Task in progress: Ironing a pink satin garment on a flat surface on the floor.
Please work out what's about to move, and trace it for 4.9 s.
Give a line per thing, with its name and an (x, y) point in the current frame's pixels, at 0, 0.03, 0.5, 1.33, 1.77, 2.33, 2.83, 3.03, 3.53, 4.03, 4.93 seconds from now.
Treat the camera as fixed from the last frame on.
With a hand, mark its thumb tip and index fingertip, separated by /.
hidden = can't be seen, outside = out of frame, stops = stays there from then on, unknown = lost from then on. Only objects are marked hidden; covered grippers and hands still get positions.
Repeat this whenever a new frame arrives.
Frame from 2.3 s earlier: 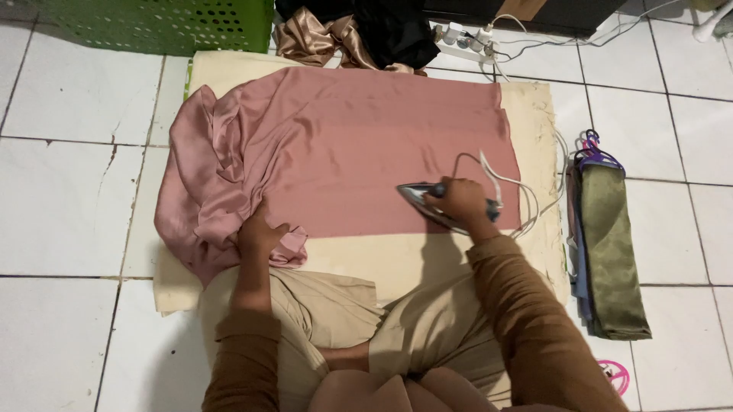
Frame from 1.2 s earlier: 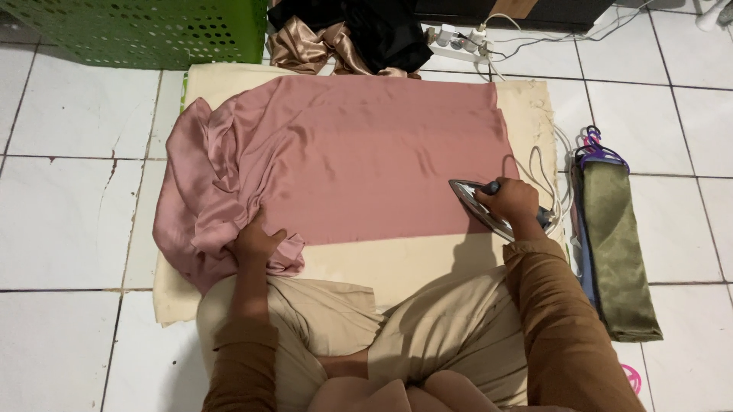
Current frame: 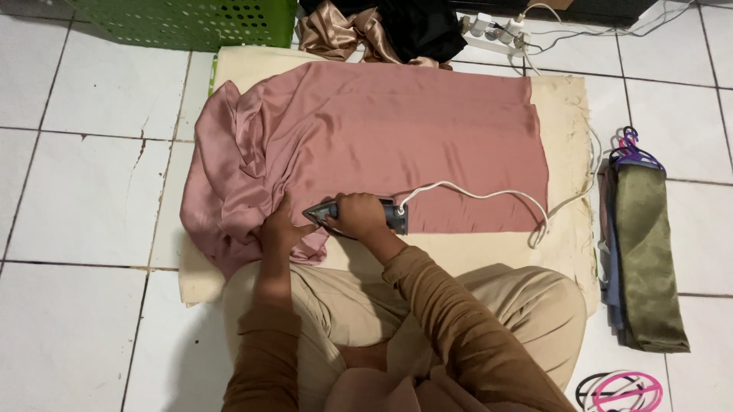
grey and silver electric iron: (355, 215) (355, 215) (431, 202) (520, 205) (517, 205) (519, 206) (513, 211) (503, 211) (416, 211) (347, 207) (510, 203)
left hand: (314, 227)/(288, 194) (314, 226)/(289, 194) (310, 222)/(285, 193) (311, 216)/(288, 195) (313, 216)/(290, 200) (311, 215)/(288, 195) (307, 217)/(285, 196) (307, 219)/(285, 196) (307, 226)/(285, 193) (307, 228)/(286, 193) (300, 214)/(286, 196)
right hand: (329, 222)/(346, 208) (328, 221)/(345, 207) (407, 200)/(429, 192) (498, 197)/(519, 196) (494, 197)/(516, 194) (496, 197)/(519, 196) (491, 200)/(512, 196) (482, 212)/(499, 202) (392, 216)/(413, 203) (322, 214)/(342, 198) (486, 197)/(511, 192)

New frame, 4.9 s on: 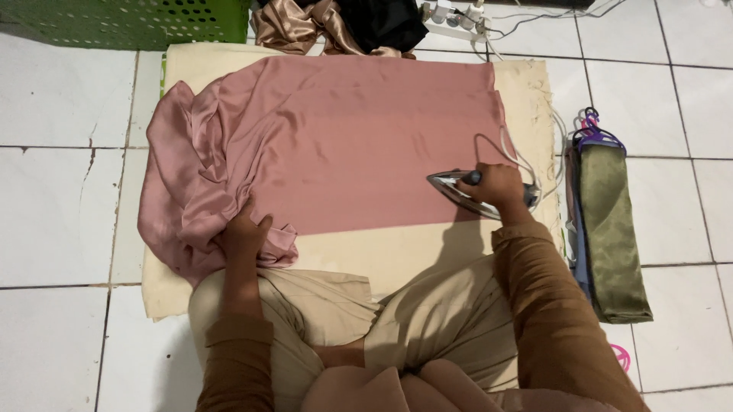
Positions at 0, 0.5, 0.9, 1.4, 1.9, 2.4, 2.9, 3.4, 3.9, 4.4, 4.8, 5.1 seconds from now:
grey and silver electric iron: (481, 192) (493, 192) (493, 193) (429, 201) (332, 209) (403, 196) (469, 194) (503, 192) (505, 194) (428, 199) (335, 212) (333, 208)
right hand: (457, 187)/(482, 181) (470, 185)/(493, 181) (470, 186)/(493, 182) (405, 204)/(428, 194) (307, 217)/(326, 200) (379, 197)/(404, 187) (444, 186)/(469, 181) (481, 180)/(506, 183) (485, 183)/(508, 184) (404, 203)/(426, 192) (312, 222)/(328, 205) (308, 214)/(329, 198)

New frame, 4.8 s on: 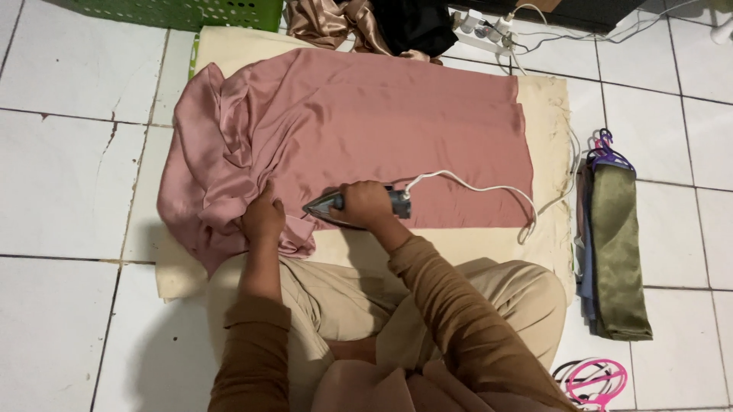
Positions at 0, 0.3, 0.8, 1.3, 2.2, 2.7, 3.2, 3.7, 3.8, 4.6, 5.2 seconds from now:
grey and silver electric iron: (356, 206) (355, 201) (452, 195) (500, 195) (500, 193) (395, 205) (401, 198) (504, 207) (516, 207) (530, 186) (518, 193)
right hand: (333, 214)/(349, 199) (330, 206)/(351, 191) (427, 183)/(453, 180) (480, 180)/(503, 182) (479, 182)/(501, 181) (370, 214)/(386, 201) (378, 202)/(397, 190) (483, 199)/(503, 197) (495, 197)/(515, 198) (519, 161)/(542, 173) (500, 177)/(516, 181)

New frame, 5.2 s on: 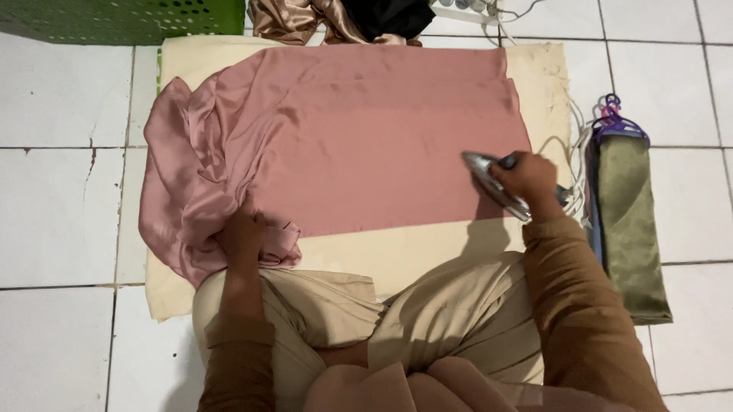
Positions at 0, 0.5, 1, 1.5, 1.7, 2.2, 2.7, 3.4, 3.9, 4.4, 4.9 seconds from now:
grey and silver electric iron: (511, 183) (375, 217) (348, 204) (453, 193) (481, 187) (516, 178) (518, 197) (516, 181) (433, 215) (327, 219) (371, 200)
right hand: (489, 168)/(509, 170) (350, 224)/(372, 209) (324, 195)/(346, 189) (429, 168)/(457, 176) (455, 165)/(483, 170) (496, 155)/(519, 165) (496, 192)/(517, 186) (496, 162)/(521, 167) (406, 227)/(424, 212) (300, 225)/(320, 212) (346, 189)/(371, 185)

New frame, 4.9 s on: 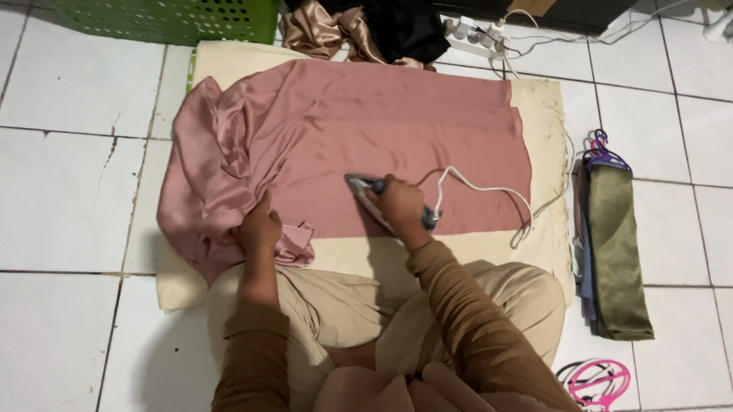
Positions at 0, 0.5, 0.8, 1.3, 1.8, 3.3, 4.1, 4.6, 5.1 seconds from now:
grey and silver electric iron: (388, 205) (457, 197) (479, 196) (509, 196) (528, 194) (516, 214) (506, 225) (442, 224) (357, 220)
left hand: (273, 213)/(269, 193) (274, 214)/(270, 193) (275, 215)/(270, 195) (281, 214)/(274, 202) (278, 212)/(274, 193) (295, 218)/(269, 194) (295, 233)/(271, 193) stops
right hand: (366, 192)/(388, 190) (441, 179)/(462, 181) (463, 177)/(486, 181) (492, 178)/(514, 180) (514, 174)/(539, 181) (496, 204)/(517, 205) (487, 229)/(505, 221) (415, 234)/(430, 220) (331, 223)/(350, 210)

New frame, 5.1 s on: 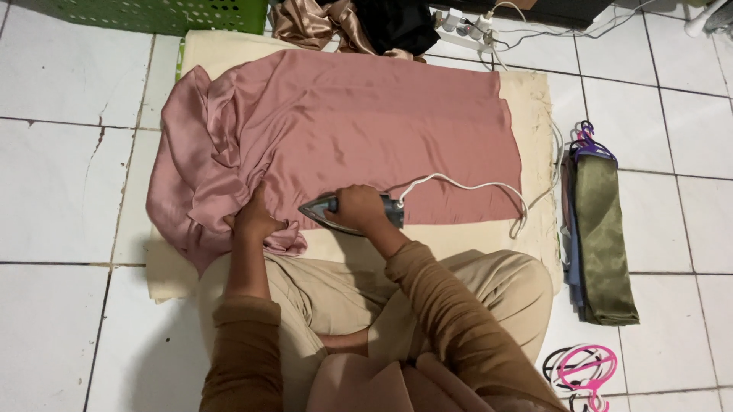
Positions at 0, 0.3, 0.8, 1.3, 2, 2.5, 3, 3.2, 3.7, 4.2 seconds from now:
grey and silver electric iron: (350, 213) (368, 207) (493, 197) (510, 196) (370, 211) (408, 197) (515, 208) (510, 210) (377, 209) (452, 198)
left hand: (282, 225)/(262, 185) (286, 225)/(265, 184) (286, 210)/(262, 187) (277, 207)/(263, 186) (290, 224)/(283, 192) (292, 223)/(279, 190) stops
right hand: (325, 215)/(343, 203) (342, 205)/(365, 195) (478, 176)/(498, 184) (498, 175)/(517, 183) (347, 219)/(360, 206) (388, 198)/(406, 188) (496, 198)/(517, 199) (488, 204)/(506, 202) (354, 215)/(365, 203) (430, 201)/(450, 193)

